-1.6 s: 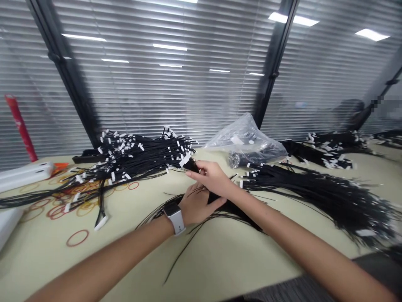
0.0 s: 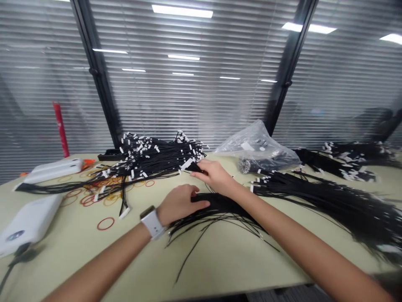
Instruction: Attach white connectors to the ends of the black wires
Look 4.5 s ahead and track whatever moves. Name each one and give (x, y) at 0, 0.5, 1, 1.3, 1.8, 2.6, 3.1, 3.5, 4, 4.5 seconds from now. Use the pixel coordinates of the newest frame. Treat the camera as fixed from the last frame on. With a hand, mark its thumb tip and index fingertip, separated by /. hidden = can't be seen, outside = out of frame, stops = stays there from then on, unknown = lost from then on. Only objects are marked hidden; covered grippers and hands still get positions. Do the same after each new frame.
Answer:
black wire harness with white connectors: (195, 167) (219, 159) (396, 161) (296, 187) (296, 191) (281, 186) stops
bundle of loose black wires: (217, 203) (217, 203) (217, 203) (217, 203) (218, 204) (194, 197) (199, 194) (200, 193) (186, 199) (213, 195)
left hand: (208, 202)/(200, 198) (225, 214)/(218, 194) (219, 208)/(219, 194) (217, 208)/(219, 196) (206, 207)/(210, 202) (180, 206)/(182, 196) (145, 208)/(148, 199) (166, 209)/(159, 189) (178, 205)/(175, 200) unknown
right hand: (192, 173)/(204, 177) (206, 144)/(212, 151) outside/(390, 73) (273, 182)/(280, 177) (269, 187)/(266, 183) (210, 195)/(207, 188) (235, 183)/(229, 185) (227, 193)/(224, 177) (190, 199)/(194, 193) (128, 178)/(128, 172)

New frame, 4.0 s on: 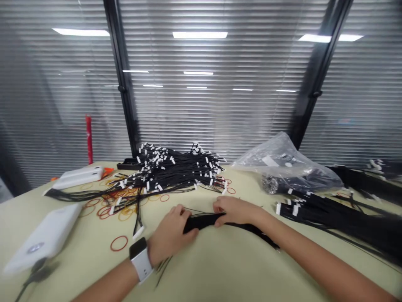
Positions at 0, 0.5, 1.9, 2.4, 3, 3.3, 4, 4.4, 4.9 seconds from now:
bundle of loose black wires: (206, 221) (239, 220) stops
black wire harness with white connectors: (138, 204) hidden (197, 198) (217, 201) (230, 202) (227, 201) stops
single black wire: hidden hidden hidden hidden (201, 224) (206, 212) (206, 214) stops
right hand: (211, 222)/(215, 214) (145, 189)/(145, 183) (196, 211)/(194, 209) (201, 227)/(199, 236) (203, 222)/(203, 227) (210, 213)/(208, 216) (210, 215)/(210, 220) stops

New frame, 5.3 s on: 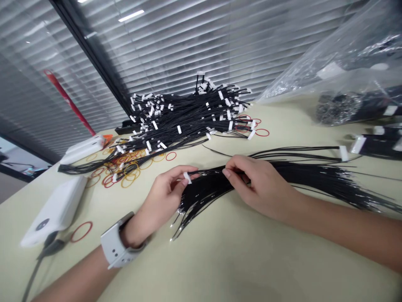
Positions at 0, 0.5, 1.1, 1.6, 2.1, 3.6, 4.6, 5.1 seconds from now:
black wire harness with white connectors: (264, 153) (275, 156) (276, 157) (276, 157) (276, 157) (287, 156) (290, 155) (290, 152)
single black wire: (224, 170) (217, 177) (217, 182) (216, 184) (216, 187) (212, 187) stops
left hand: (193, 178)/(199, 171) (201, 186)/(209, 177) (199, 186)/(207, 176) (201, 187)/(207, 175) (200, 187)/(207, 175) (208, 192)/(216, 176) (209, 190)/(211, 186) (208, 188)/(213, 185)
right hand: (228, 173)/(231, 179) (223, 177)/(225, 181) (223, 182)/(223, 186) (222, 182)/(223, 186) (221, 185)/(221, 190) (220, 184)/(214, 191) (219, 185)/(214, 189) (215, 185)/(210, 189)

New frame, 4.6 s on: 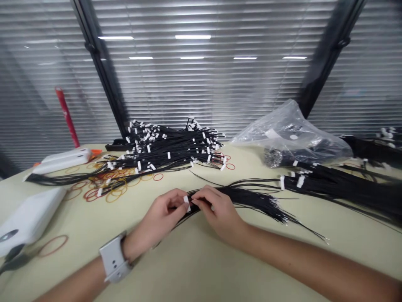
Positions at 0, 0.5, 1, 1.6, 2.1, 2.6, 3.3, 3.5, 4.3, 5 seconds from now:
black wire harness with white connectors: (237, 183) (237, 181) (220, 176) (224, 181) (230, 183) (230, 181) (227, 183) (231, 184) stops
left hand: (190, 203)/(191, 201) (189, 201)/(193, 200) (178, 190)/(177, 189) (179, 195)/(181, 193) (181, 196)/(183, 195) (180, 193)/(179, 192) (178, 194)/(179, 194) (176, 196)/(180, 193) (175, 194)/(178, 191) (180, 194)/(179, 194)
right hand: (197, 200)/(193, 203) (194, 200)/(191, 203) (188, 229)/(186, 212) (202, 217)/(201, 223) (202, 200)/(198, 203) (207, 193)/(208, 200) (205, 196)/(207, 204) (205, 196)/(203, 200) (205, 195)/(199, 196) (204, 195)/(205, 203)

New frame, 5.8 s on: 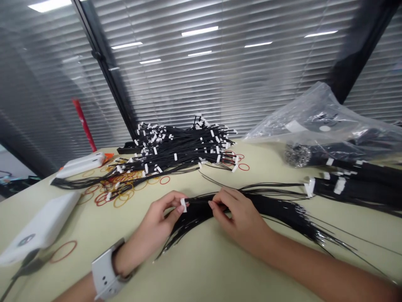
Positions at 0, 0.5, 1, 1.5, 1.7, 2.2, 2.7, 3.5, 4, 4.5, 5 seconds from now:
black wire harness with white connectors: (248, 188) (247, 188) (246, 188) (251, 188) (251, 188) (243, 188) (241, 189) (238, 187) stops
single black wire: (209, 202) (208, 207) (206, 207) (201, 218) (199, 224) hidden hidden hidden hidden hidden hidden
single black wire: hidden hidden hidden hidden hidden hidden (203, 231) (207, 206) (210, 204) (211, 203) (210, 207)
left hand: (185, 205)/(189, 204) (186, 204)/(188, 204) (186, 207)/(189, 206) (192, 219)/(200, 221) (192, 224)/(201, 227) (188, 206)/(192, 202) (187, 207)/(190, 203) (184, 204)/(184, 201) (183, 203)/(183, 198) stops
right hand: (215, 203)/(217, 212) (214, 206)/(216, 215) (212, 207)/(213, 215) (205, 216)/(207, 222) (205, 223)/(205, 228) (199, 242)/(199, 247) (208, 223)/(210, 230) (211, 206)/(216, 214) (215, 204)/(215, 211) stops

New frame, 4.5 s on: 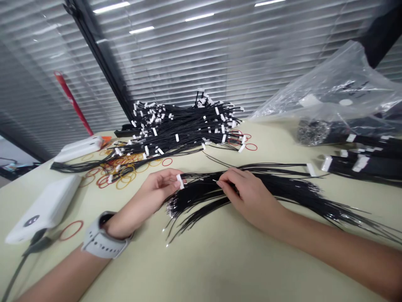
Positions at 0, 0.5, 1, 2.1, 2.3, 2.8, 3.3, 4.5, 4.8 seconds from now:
black wire harness with white connectors: (245, 167) (244, 167) (244, 167) (252, 169) (256, 168) (258, 170) (258, 170) (265, 172) (264, 171)
single black wire: (217, 182) (216, 186) (216, 188) (213, 191) (212, 194) (211, 197) (208, 198) (205, 202) (209, 194)
left hand: (186, 182)/(186, 179) (185, 182)/(184, 177) (186, 182)/(187, 178) (193, 190)/(196, 189) (195, 193)/(198, 191) (196, 196)/(201, 195) (198, 196)/(202, 191) (202, 200)/(206, 194) (199, 192)/(201, 187)
right hand: (223, 182)/(222, 189) (222, 184)/(221, 192) (222, 185)/(220, 192) (218, 191)/(217, 197) (217, 192)/(217, 199) (215, 195)/(216, 201) (218, 199)/(214, 206) (211, 206)/(203, 205) (215, 193)/(212, 197)

